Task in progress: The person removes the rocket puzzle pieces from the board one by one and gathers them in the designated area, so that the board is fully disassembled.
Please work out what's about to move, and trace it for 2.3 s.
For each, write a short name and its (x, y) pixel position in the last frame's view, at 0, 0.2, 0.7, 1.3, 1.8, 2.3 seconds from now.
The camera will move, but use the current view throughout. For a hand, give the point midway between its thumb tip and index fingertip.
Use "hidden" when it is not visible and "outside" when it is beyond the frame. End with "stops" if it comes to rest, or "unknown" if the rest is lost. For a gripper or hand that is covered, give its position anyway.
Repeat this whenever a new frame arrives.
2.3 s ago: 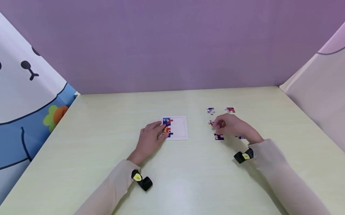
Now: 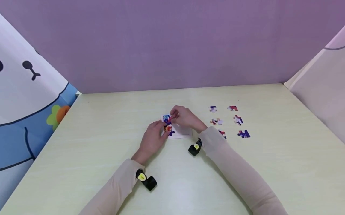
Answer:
blue and red corner puzzle piece: (167, 119) (167, 119) (166, 119) (166, 119) (167, 118) (175, 114)
right hand: (170, 118) (170, 117) (168, 116) (168, 116) (168, 115) (174, 112)

